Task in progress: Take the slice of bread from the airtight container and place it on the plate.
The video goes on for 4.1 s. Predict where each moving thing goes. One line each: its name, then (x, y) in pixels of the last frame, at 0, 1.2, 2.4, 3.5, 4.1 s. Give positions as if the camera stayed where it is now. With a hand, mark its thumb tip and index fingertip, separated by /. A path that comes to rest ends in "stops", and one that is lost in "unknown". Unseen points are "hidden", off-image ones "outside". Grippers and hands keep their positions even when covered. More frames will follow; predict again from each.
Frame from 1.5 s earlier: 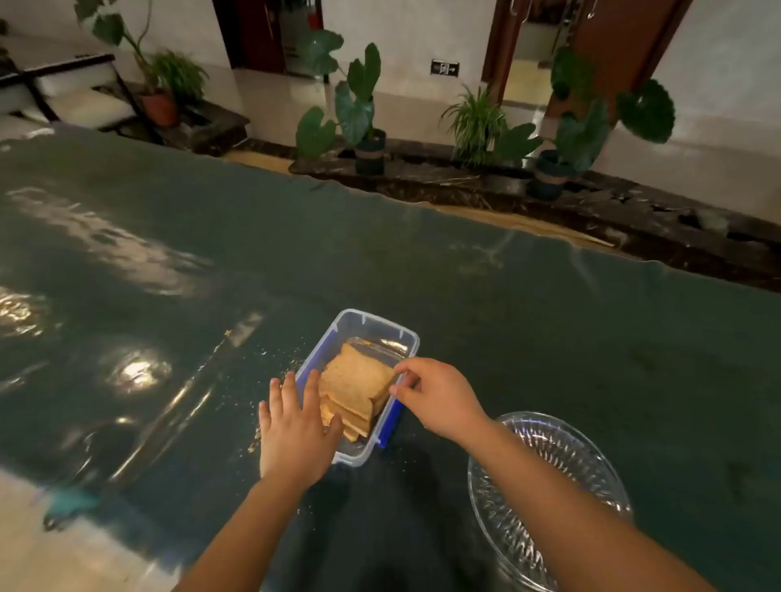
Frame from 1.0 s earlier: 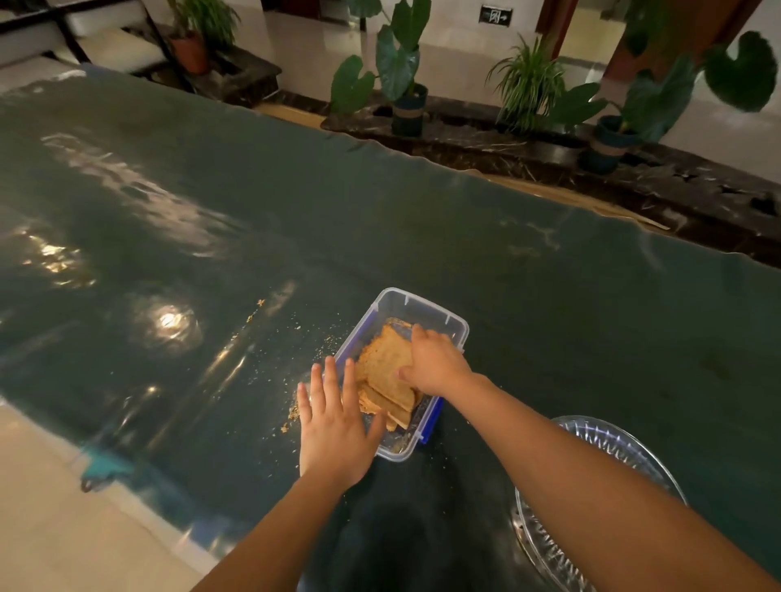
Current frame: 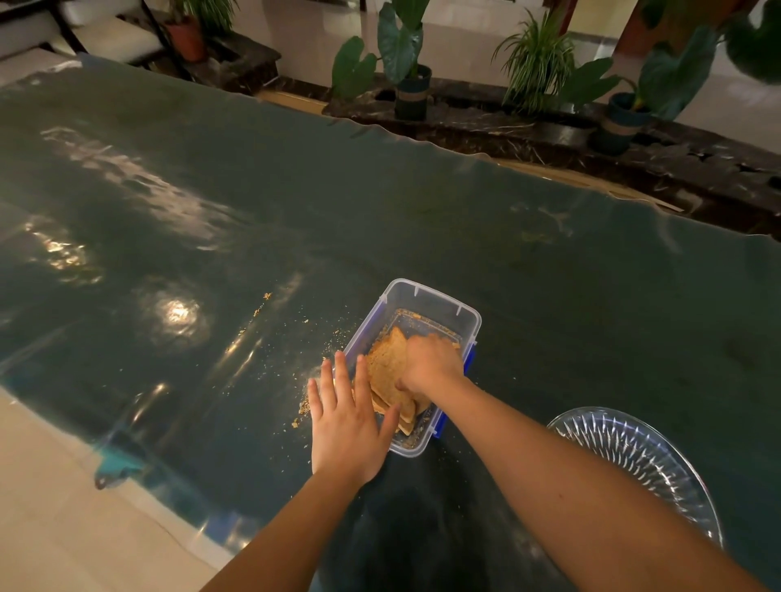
bread slice with notched edge: (393, 369) (631, 485) (664, 504) stops
square bread slice: hidden (402, 383) (395, 380) (439, 360) (629, 461)
right hand: (398, 376)/(413, 352) (623, 476)/(640, 464) (411, 365)/(411, 346) (435, 348)/(458, 331) (628, 445)/(654, 440)

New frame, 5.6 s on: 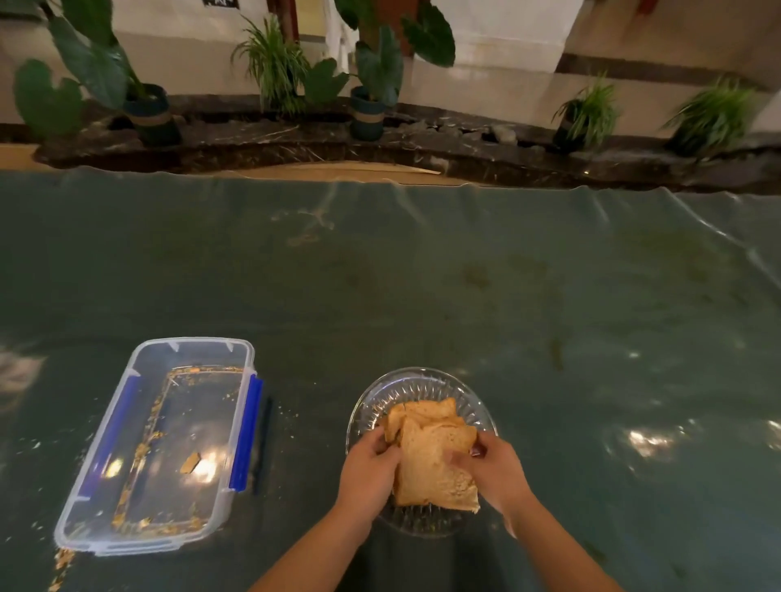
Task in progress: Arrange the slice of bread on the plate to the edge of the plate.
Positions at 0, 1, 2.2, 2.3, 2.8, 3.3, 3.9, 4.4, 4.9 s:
bread slice with notched edge: (409, 417) (433, 411) (434, 415) (434, 415) (435, 422) (432, 415) (433, 424) (433, 424) (435, 437)
bread slice with torn crust: hidden hidden (411, 426) (413, 436) hidden hidden (406, 434) (406, 451) hidden
square bread slice: (437, 464) (429, 476) (445, 477) (449, 486) (446, 479) (446, 479) (442, 483) (447, 501) (445, 501)
left hand: (399, 453)/(414, 437) (407, 414)/(405, 406) (422, 470)/(407, 451) (420, 480)/(408, 462) (409, 433)/(400, 416) (401, 423)/(412, 396) (407, 450)/(403, 429) (409, 479)/(400, 448) (399, 446)/(380, 426)
right hand: (447, 457)/(455, 448) (438, 426)/(452, 409) (447, 460)/(458, 419) (449, 465)/(458, 428) (450, 421)/(453, 415) (452, 406)/(450, 402) (442, 461)/(451, 439) (447, 472)/(452, 451) (446, 456)/(455, 445)

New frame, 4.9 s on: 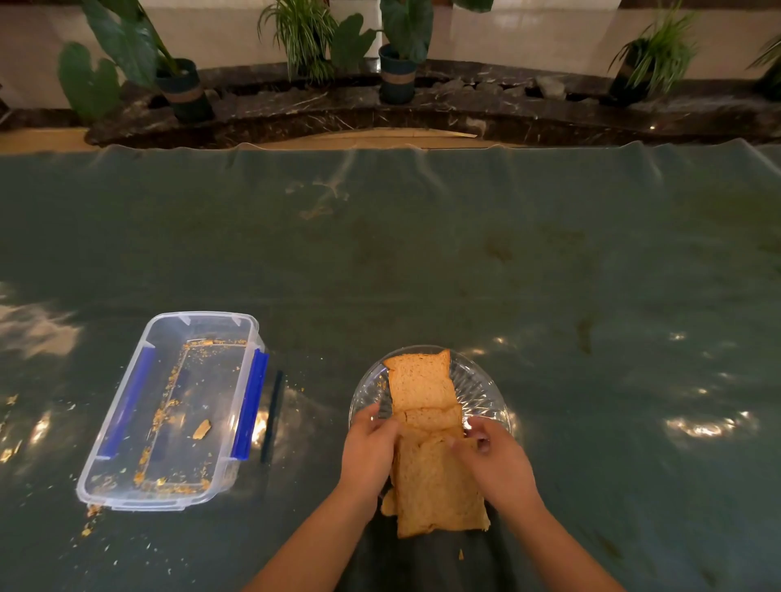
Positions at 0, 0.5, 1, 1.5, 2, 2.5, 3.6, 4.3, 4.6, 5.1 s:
bread slice with notched edge: (430, 420) (429, 421) (429, 424) (429, 420) (425, 419) (438, 465) stops
bread slice with torn crust: hidden hidden hidden hidden hidden (397, 440) (398, 435) (397, 412) (391, 416) (390, 415)
square bread slice: (441, 486) (441, 486) (441, 486) (441, 486) (441, 486) (435, 482) (468, 426) (476, 397) (468, 401) (469, 403)
left hand: (398, 425)/(382, 404) (400, 421)/(405, 409) (407, 414)/(408, 401) (402, 414)/(398, 397) (395, 428)/(387, 406) (390, 466)/(400, 470) (378, 422)/(372, 412) (384, 403)/(372, 391) (376, 414)/(365, 399) (383, 442)/(365, 403)
right hand: (446, 438)/(458, 427) (446, 415)/(450, 393) (449, 416)/(442, 410) (456, 414)/(456, 402) (458, 413)/(461, 406) (448, 480)/(469, 471) (484, 422)/(488, 414) (479, 395)/(487, 378) (474, 401)/(487, 378) (489, 430)/(498, 398)

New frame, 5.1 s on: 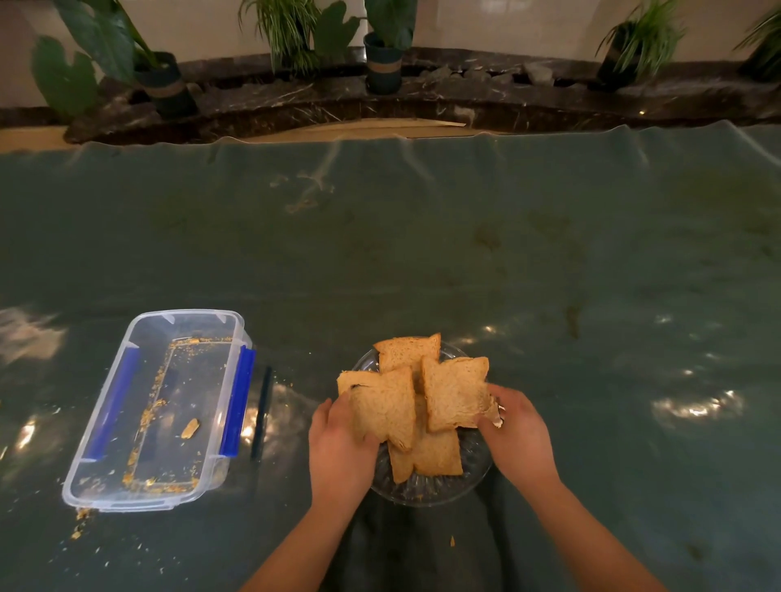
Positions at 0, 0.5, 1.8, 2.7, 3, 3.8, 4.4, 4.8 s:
left hand: (373, 434)/(354, 395) (403, 440)/(387, 388) (410, 440)/(397, 357) (402, 479)/(403, 462) (401, 482)/(403, 462) (402, 434)/(409, 395) (370, 416)/(370, 365) (366, 406)/(370, 362)
right hand: (478, 418)/(486, 386) (462, 410)/(473, 380) (437, 436)/(424, 362) (453, 462)/(451, 447) (452, 462)/(451, 448) (433, 436)/(426, 363) (469, 408)/(474, 376) (477, 411)/(477, 385)

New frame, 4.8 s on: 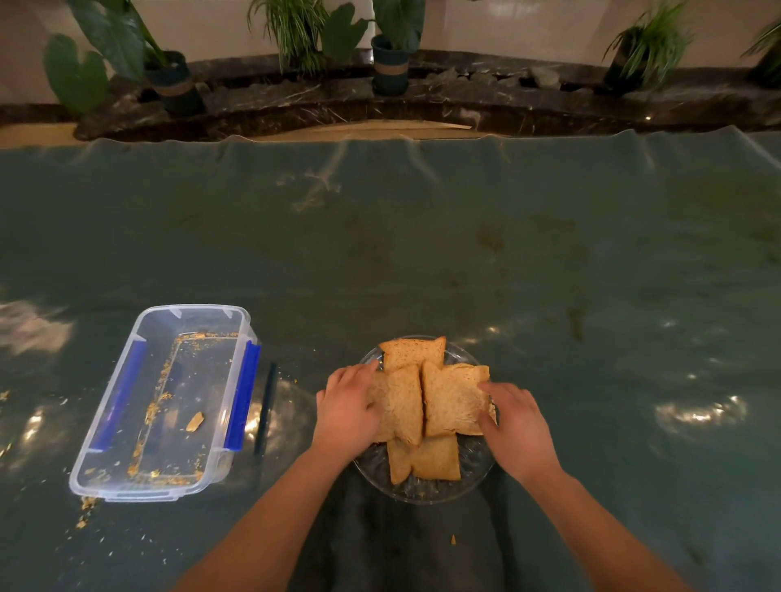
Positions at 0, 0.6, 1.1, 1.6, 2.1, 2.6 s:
left hand: (369, 403)/(374, 359) (391, 399)/(400, 360) (345, 405)/(330, 373) (364, 419)/(365, 392) (368, 411)/(366, 380) (367, 422)/(367, 395)
right hand: (479, 411)/(480, 384) (439, 396)/(426, 360) (494, 406)/(494, 390) (484, 433)/(486, 413) (481, 419)/(484, 384) (482, 433)/(484, 405)

